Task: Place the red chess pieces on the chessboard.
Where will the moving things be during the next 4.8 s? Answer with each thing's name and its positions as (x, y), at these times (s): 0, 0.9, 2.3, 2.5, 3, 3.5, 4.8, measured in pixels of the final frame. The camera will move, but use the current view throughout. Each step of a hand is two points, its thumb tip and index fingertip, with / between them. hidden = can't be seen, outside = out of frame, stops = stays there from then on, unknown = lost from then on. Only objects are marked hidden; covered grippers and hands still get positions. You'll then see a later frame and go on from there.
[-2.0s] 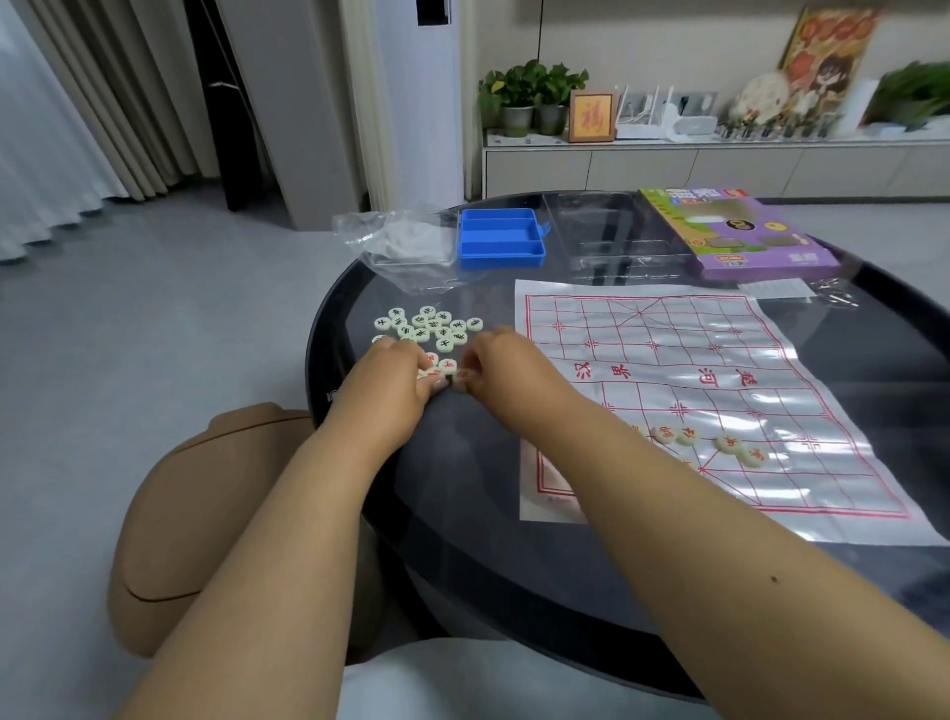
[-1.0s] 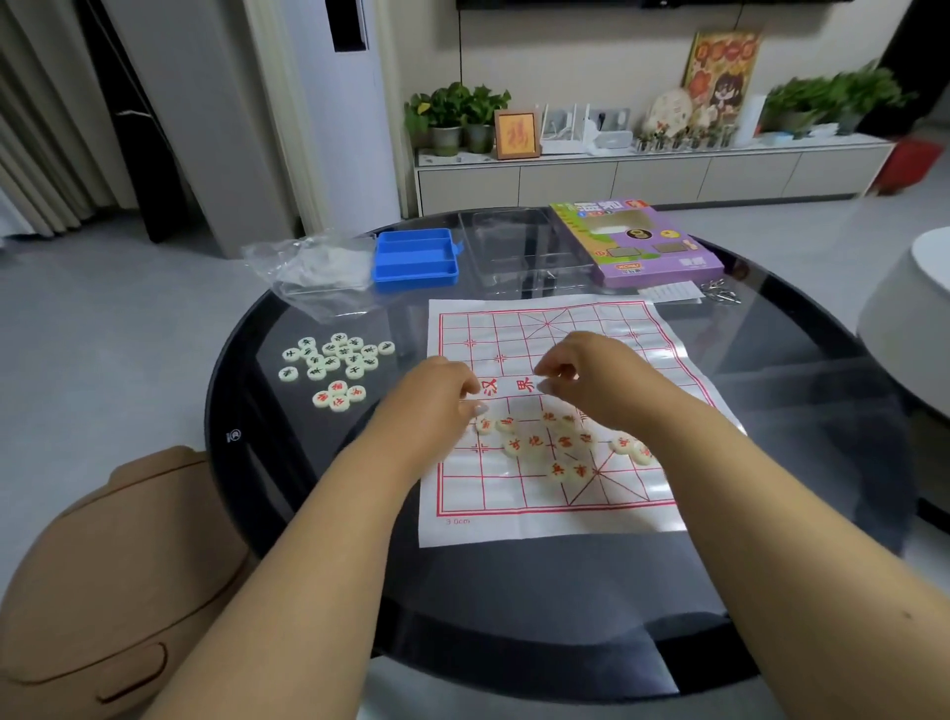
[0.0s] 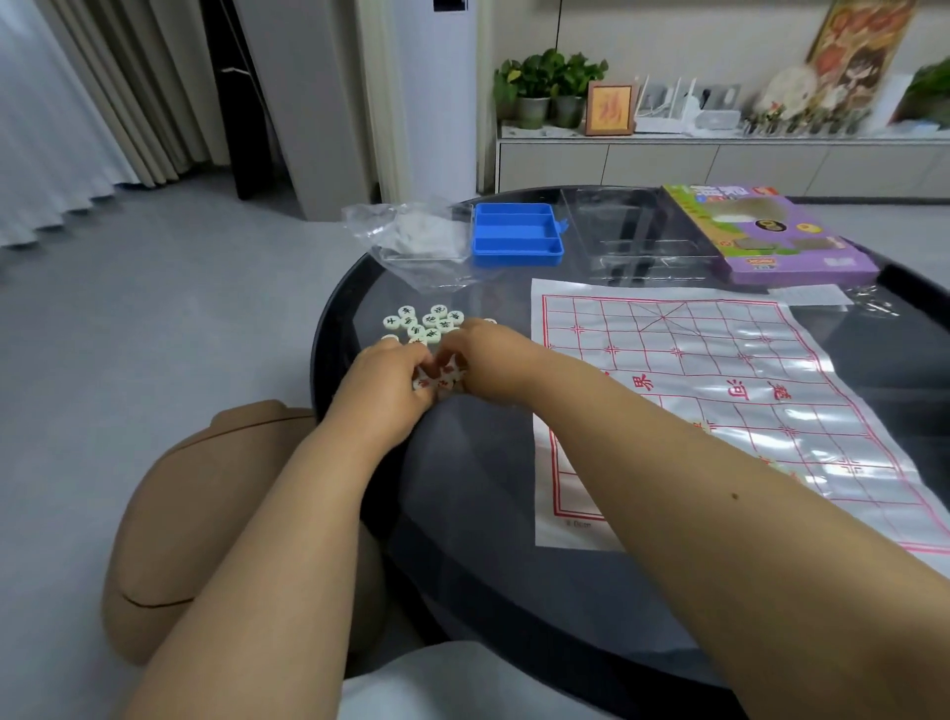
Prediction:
red elephant chess piece: (423, 380) (465, 377) (634, 480) stops
red advisor chess piece: hidden (483, 374) (659, 486) stops
red-marked round chess piece: (450, 370) (517, 363) hidden hidden hidden hidden (685, 485)
red-marked round chess piece: (459, 380) hidden hidden hidden hidden hidden (714, 490)
left hand: (438, 387)/(433, 374) (492, 371)/(483, 366) (475, 362)/(466, 349) (469, 352)/(450, 328) (475, 346)/(462, 333) (448, 349)/(450, 336) (523, 320)/(511, 302)
right hand: (452, 385)/(435, 363) (515, 363)/(504, 351) (534, 344)/(524, 331) (495, 337)/(487, 309) (478, 341)/(471, 325) (494, 347)/(475, 324) (575, 319)/(568, 297)

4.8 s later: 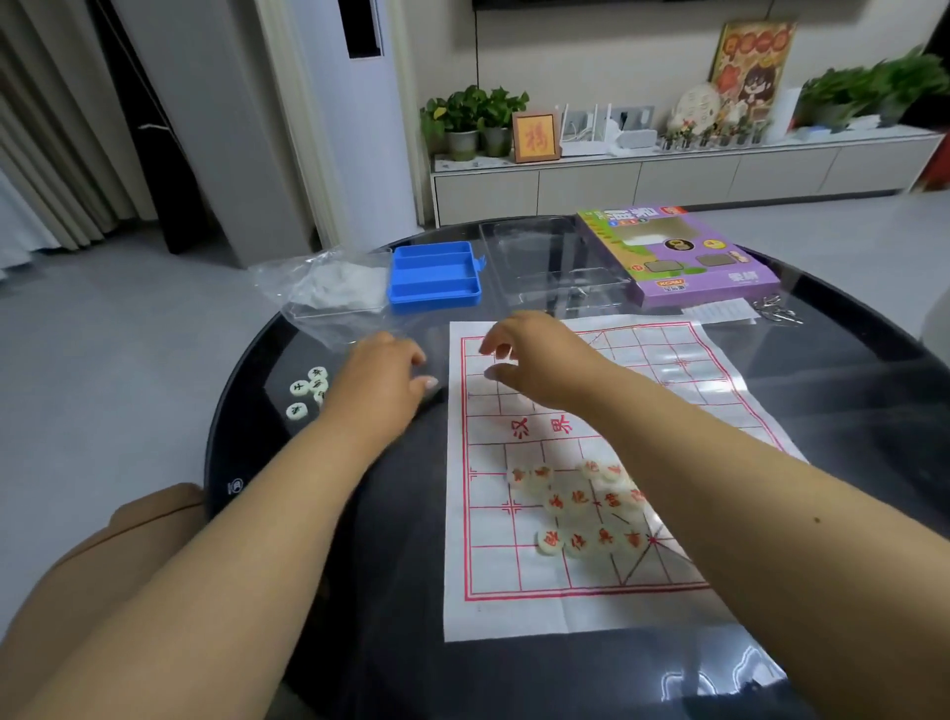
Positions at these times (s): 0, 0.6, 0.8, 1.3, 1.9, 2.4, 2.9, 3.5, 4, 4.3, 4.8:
black-marked round chess piece: hidden hidden hidden hidden hidden (403, 374) hidden hidden (525, 362) stops
black-marked round chess piece: hidden hidden hidden (331, 416) (328, 426) (414, 372) (536, 353) stops
black-marked round chess piece: hidden hidden hidden hidden (350, 421) (458, 353) (578, 345) (576, 349) stops
black-marked round chess piece: hidden hidden hidden hidden hidden hidden hidden hidden hidden (328, 396) (393, 382)
left hand: (432, 374)/(420, 355) (335, 421)/(320, 399) (339, 418)/(327, 401) (340, 419)/(329, 412) (331, 428)/(323, 423) (421, 369)/(414, 375) (546, 357)/(537, 349) (445, 353)/(433, 328) (347, 408)/(340, 386) (352, 412)/(349, 392) (372, 411)/(365, 398)
right hand: (483, 368)/(477, 344) (352, 406)/(356, 374) (347, 404)/(357, 382) (358, 404)/(360, 391) (345, 423)/(346, 406) (452, 353)/(455, 349) (581, 353)/(574, 343) (460, 341)/(457, 322) (351, 382)/(345, 358) (365, 386)/(352, 370) (385, 384)/(377, 375)

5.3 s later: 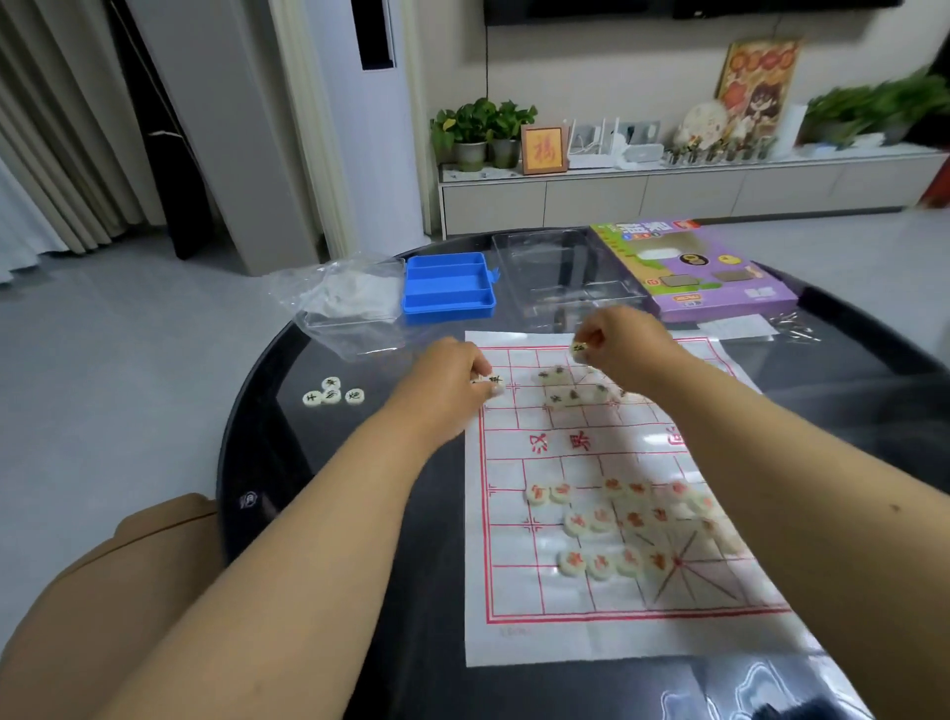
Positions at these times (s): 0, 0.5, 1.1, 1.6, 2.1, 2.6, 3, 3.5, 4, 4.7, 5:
black-marked round chess piece: (479, 382) hidden hidden (523, 397) stops
black-marked round chess piece: (494, 382) (544, 386) (546, 390) stops
black-marked round chess piece: (580, 350) (644, 376) stops
black-marked round chess piece: (312, 398) (312, 398) (313, 397) (313, 396) hidden hidden hidden hidden hidden (553, 422) (553, 422)
black-marked round chess piece: (331, 396) (331, 396) (331, 396) (331, 396) (313, 403) (320, 402) (438, 380) (567, 409) (570, 420) stops
black-marked round chess piece: hidden hidden hidden hidden (341, 404) (348, 414) (492, 378) (622, 402) (621, 410) stops
left hand: (503, 378)/(491, 369) (545, 385)/(534, 383) (382, 368)/(380, 359) (329, 408)/(348, 371) (322, 403)/(328, 390) (320, 403)/(314, 400) (438, 379)/(434, 374) (567, 414)/(567, 395) (563, 409)/(570, 384) (539, 518)/(511, 462) (516, 510)/(505, 468)
right hand: (577, 355)/(574, 350) (653, 378)/(640, 367) (493, 355)/(490, 335) (334, 408)/(348, 379) (347, 401)/(350, 389) (342, 407)/(358, 395) (482, 376)/(489, 368) (641, 401)/(625, 387) (702, 405)/(662, 391) (826, 504)/(772, 490) (772, 505)/(713, 494)

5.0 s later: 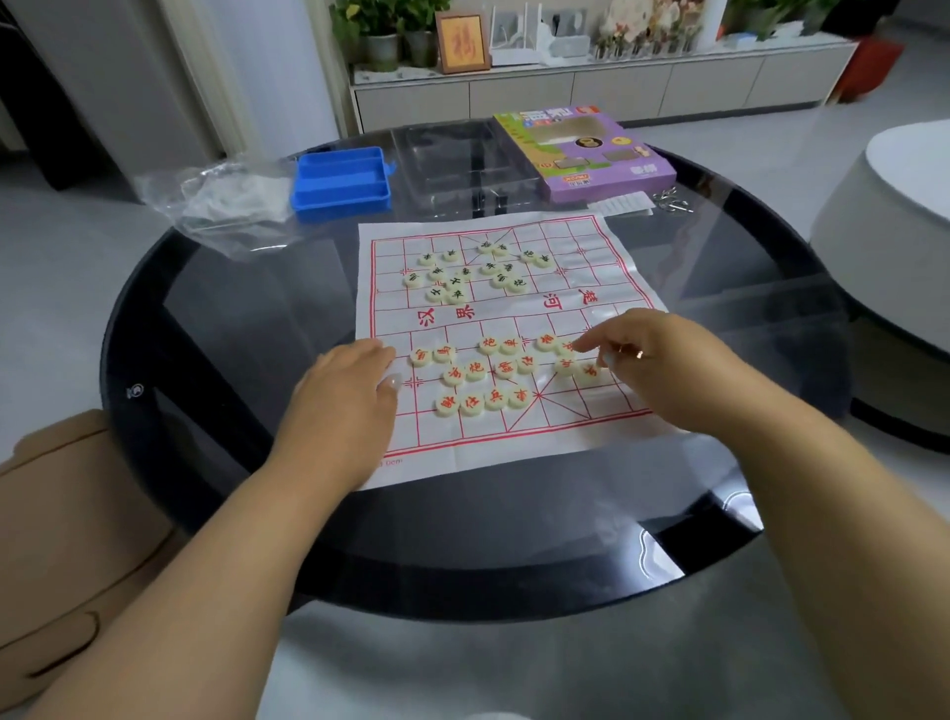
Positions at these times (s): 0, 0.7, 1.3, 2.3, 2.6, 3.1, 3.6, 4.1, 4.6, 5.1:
red general chess piece: (505, 368) (505, 368) (513, 376) (549, 428) stops
red advisor chess piece: (525, 364) (525, 364) (525, 364) (525, 364) (525, 364) (555, 392) (592, 420) hidden hidden hidden
red advisor chess piece: (471, 405) (471, 405) (471, 405) (471, 405) (471, 405) (471, 405) (471, 405) (471, 405) (475, 400) (502, 429)
right hand: (609, 336)/(567, 336) (577, 369)/(526, 349) (552, 372)/(499, 348) (589, 422)/(526, 392) (601, 360)/(545, 326) (599, 389)/(539, 369) (625, 416)/(568, 405) (512, 368)/(513, 338) (458, 396)/(460, 368) (493, 427)/(479, 396)

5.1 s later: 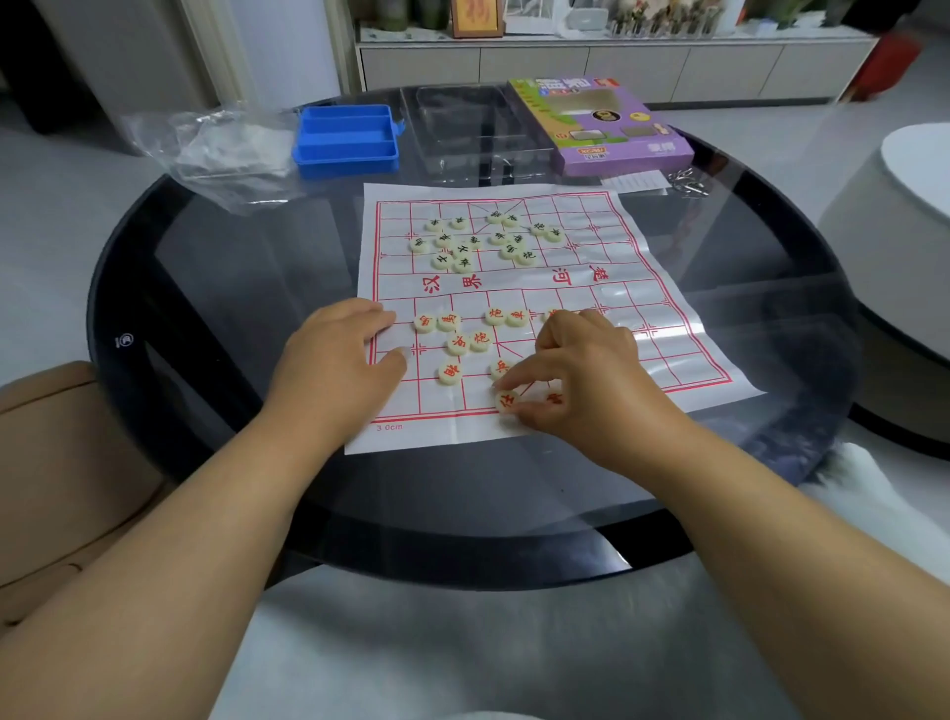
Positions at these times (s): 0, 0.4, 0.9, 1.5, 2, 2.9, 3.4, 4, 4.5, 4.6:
red elephant chess piece: (554, 315) (554, 315) (554, 315) (554, 315) (554, 315) (554, 315) (554, 316) (636, 385) stops
red elephant chess piece: (450, 373) (450, 373) (465, 366) (464, 407) stops
right hand: (498, 397)/(484, 365) (439, 360)/(452, 323) (443, 367)/(450, 333) (453, 401)/(444, 368) (487, 343)/(485, 306) (598, 287)/(605, 276) (532, 300)/(548, 291) (630, 391)/(613, 368) (632, 392)/(614, 357) (642, 369)/(625, 333)

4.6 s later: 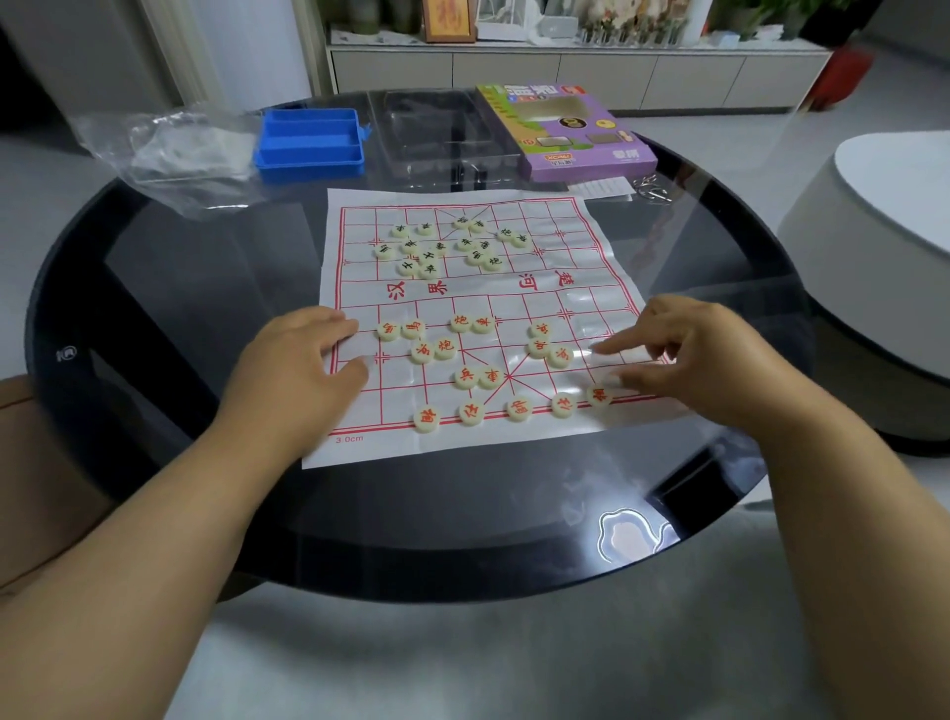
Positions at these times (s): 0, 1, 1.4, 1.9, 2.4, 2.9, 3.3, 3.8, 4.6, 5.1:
red horse chess piece: (389, 330) (389, 330) (389, 330) (389, 330) (389, 330) (392, 334) (418, 312) (660, 363) (641, 392) hidden
red horse chess piece: (414, 328) (414, 328) (414, 328) (400, 332) (384, 422) stops
left hand: (365, 349)/(349, 309) (363, 350)/(350, 309) (357, 337)/(349, 308) (322, 339)/(344, 309) (325, 334)/(342, 307) (337, 337)/(345, 310) stops
right hand: (604, 375)/(589, 339) (448, 342)/(450, 319) (406, 319)/(413, 303) (379, 333)/(388, 312) (376, 418)/(368, 392) (379, 324)/(396, 305) (398, 303)/(413, 287) (639, 365)/(649, 351) (623, 368)/(623, 338) (507, 362)/(502, 339)

